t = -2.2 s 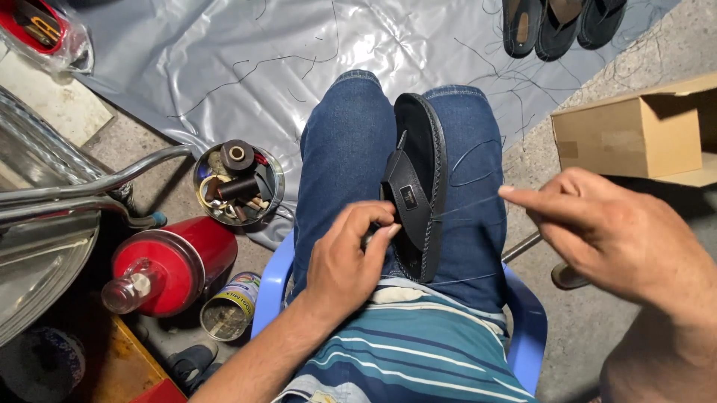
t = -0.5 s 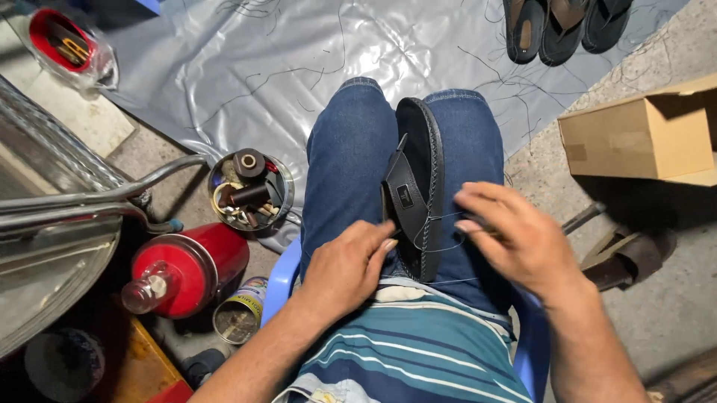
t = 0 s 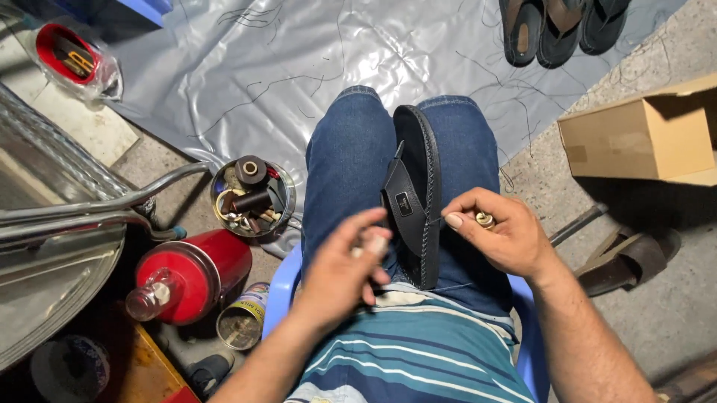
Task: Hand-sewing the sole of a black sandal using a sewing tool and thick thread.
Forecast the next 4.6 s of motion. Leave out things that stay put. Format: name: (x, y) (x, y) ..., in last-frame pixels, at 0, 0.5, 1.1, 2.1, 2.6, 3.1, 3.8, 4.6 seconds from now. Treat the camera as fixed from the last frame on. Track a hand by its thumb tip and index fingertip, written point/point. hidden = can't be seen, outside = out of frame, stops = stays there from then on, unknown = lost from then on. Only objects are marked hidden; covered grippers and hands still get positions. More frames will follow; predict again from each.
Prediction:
black sandal: (416, 196) (419, 196) (418, 197) (414, 195) (420, 193) (423, 182) (423, 181) (422, 194)
sewing awl: (484, 219) (491, 222) hidden (436, 221) hidden hidden hidden hidden
thick sewing thread: (437, 219) (441, 221) (457, 236) (323, 237) (328, 246) (329, 244) (338, 243) (408, 237)
left hand: (368, 237)/(375, 209) (399, 255)/(409, 235) (410, 257)/(386, 203) (414, 220)/(406, 235) (412, 239)/(428, 211) (453, 236)/(444, 208) (459, 235)/(444, 212) (402, 248)/(408, 233)
right hand: (451, 217)/(446, 215) (454, 221)/(451, 218) (508, 238)/(484, 207) (471, 235)/(437, 218) (468, 241)/(444, 215) (472, 221)/(460, 211) (469, 212)/(467, 209) (465, 235)/(446, 218)

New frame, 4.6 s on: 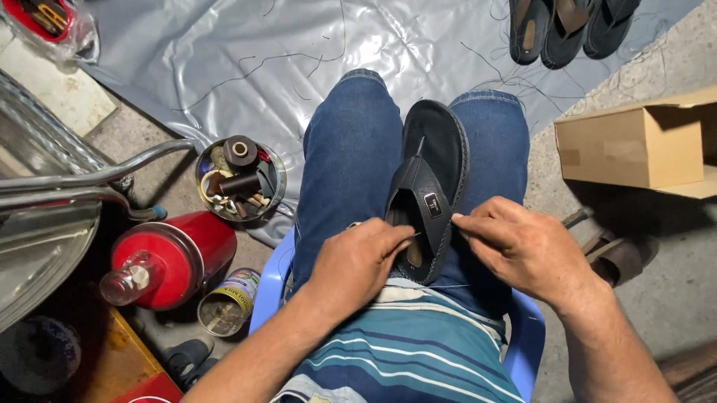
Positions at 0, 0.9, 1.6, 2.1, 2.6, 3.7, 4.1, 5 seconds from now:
black sandal: (429, 190) (424, 187) (423, 191) (426, 192) (445, 199) (461, 193) (455, 194) (474, 181)
sewing awl: hidden hidden (522, 268) (455, 237) hidden (548, 225) (536, 226) (563, 193)
thick sewing thread: (412, 235) hidden (461, 238) (439, 236) (438, 232) (491, 224) (483, 224) hidden
left hand: (405, 246)/(412, 231) (413, 236)/(408, 228) (446, 241)/(449, 228) (431, 254)/(435, 248) (423, 256)/(425, 234) (446, 244)/(424, 212) (440, 237)/(444, 214) (450, 271)/(432, 186)
right hand: (470, 236)/(453, 217) (458, 234)/(444, 215) (498, 282)/(476, 219) (451, 244)/(451, 238) (698, 212)/(699, 191) (515, 227)/(513, 225) (501, 220)/(499, 221) (523, 196)/(526, 157)

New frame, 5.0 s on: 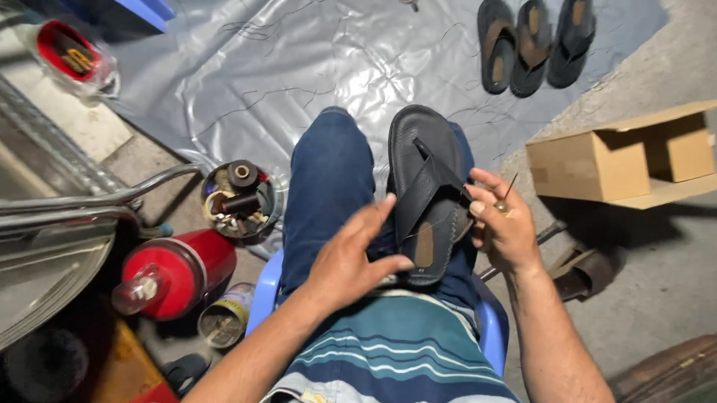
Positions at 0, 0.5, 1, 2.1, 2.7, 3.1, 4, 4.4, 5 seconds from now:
black sandal: (428, 195) (425, 188) (428, 194) (429, 212) (398, 235) (397, 235) (418, 241) (420, 234) (424, 234)
sewing awl: (503, 204) (499, 215) (491, 252) (503, 250) (466, 263) (466, 264) (567, 226) (520, 269) (523, 274)
thick sewing thread: hidden hidden hidden (410, 256) (395, 270) (395, 271) (425, 237) (422, 226) (427, 234)
left hand: (406, 266)/(390, 198) (399, 263)/(392, 187) (383, 260)/(385, 194) (389, 263)/(394, 215) (368, 279)/(373, 245) (367, 279)/(373, 248) (410, 253)/(399, 274) (407, 241)/(406, 266) (405, 240)/(395, 263)
right hand: (471, 207)/(475, 175) (479, 213)/(473, 193) (476, 232)/(482, 209) (475, 234)/(481, 213) (440, 250)/(439, 228) (439, 249)/(442, 231) (561, 173)/(552, 161) (511, 232)/(495, 230) (518, 237)/(498, 240)

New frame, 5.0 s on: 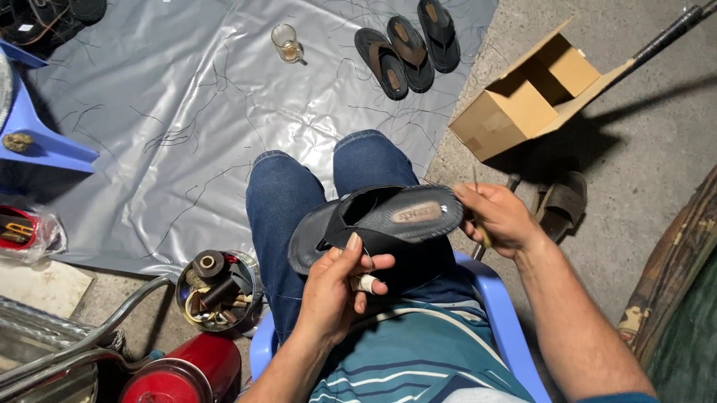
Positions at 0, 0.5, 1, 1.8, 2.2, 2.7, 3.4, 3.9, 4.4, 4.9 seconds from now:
black sandal: (375, 226) (352, 224) (342, 227) (341, 219) (341, 232) (314, 269) (355, 257) (342, 239) (339, 232) (343, 229)
sewing awl: (481, 221) (408, 292) (398, 253) (376, 233) hidden hidden hidden hidden hidden (367, 244)
thick sewing thread: (382, 227) (392, 232) (362, 246) (313, 248) (308, 251) hidden hidden (269, 282) hidden hidden
left hand: (357, 238)/(359, 263) (277, 259)/(283, 250) (204, 286)/(176, 300) (356, 263)/(355, 273) (354, 268)/(350, 287) (190, 254)/(207, 246) (371, 287)/(354, 256) (362, 269)/(359, 256) (352, 259)/(344, 238) (357, 257)/(355, 250)
right hand: (458, 191)/(446, 203) (392, 301)/(395, 274) (382, 265)/(373, 241) (365, 249)/(360, 249) (416, 196)/(411, 197) unknown

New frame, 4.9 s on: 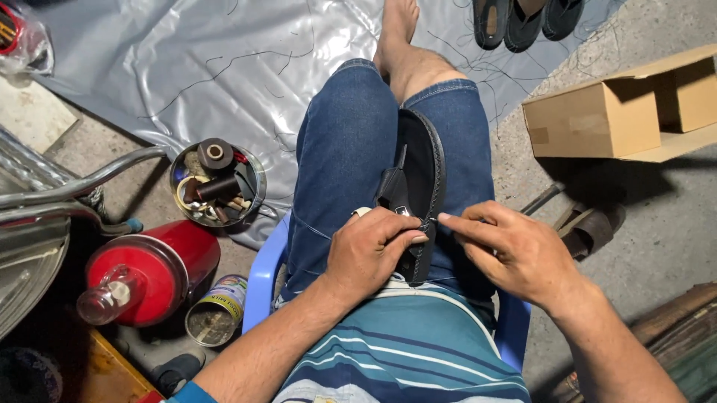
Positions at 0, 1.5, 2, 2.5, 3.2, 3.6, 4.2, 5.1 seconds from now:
sewing awl: (432, 221) (430, 212) hidden hidden (490, 222) (471, 226) (475, 223) (482, 219)
thick sewing thread: hidden hidden hidden hidden (412, 215) (405, 214) (433, 217) (433, 216)
left hand: (422, 233)/(420, 224) (415, 231)/(419, 227) (434, 229)/(439, 227) (414, 217)/(423, 199) (398, 226)/(407, 196) (392, 245)/(402, 201) (385, 234)/(380, 232) (408, 216)/(418, 204)
right hand: (467, 241)/(442, 218) (455, 236)/(437, 218) (453, 229)/(438, 215) (446, 223)/(437, 209) (461, 221)/(458, 218) (439, 228)/(425, 221) (511, 202)/(514, 175) (452, 222)/(448, 220)

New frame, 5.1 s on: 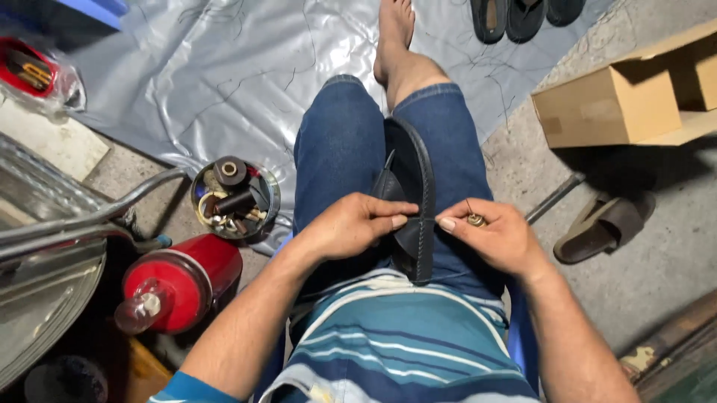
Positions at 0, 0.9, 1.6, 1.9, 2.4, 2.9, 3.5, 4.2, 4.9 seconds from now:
sewing awl: (475, 219) (428, 218) (430, 215) (430, 214) (422, 210) (421, 211) (420, 210) (496, 233) (464, 222)
thick sewing thread: (426, 219) hidden (323, 221) (317, 216) (317, 212) (316, 212) (315, 212) (435, 216) (402, 220)
left hand: (400, 222)/(411, 209) (412, 238)/(406, 207) (427, 230)/(427, 217) (422, 229)/(424, 216) (416, 226)/(419, 213) (388, 239)/(383, 236) (401, 217)/(399, 198) (402, 219)/(403, 211) (391, 240)/(394, 210)
right hand: (446, 225)/(442, 223) (462, 233)/(433, 213) (457, 235)/(441, 210) (455, 228)/(437, 215) (441, 219)/(428, 210) (444, 229)/(432, 216) (440, 224)/(426, 212) (464, 241)/(456, 213) (435, 225)/(423, 223)

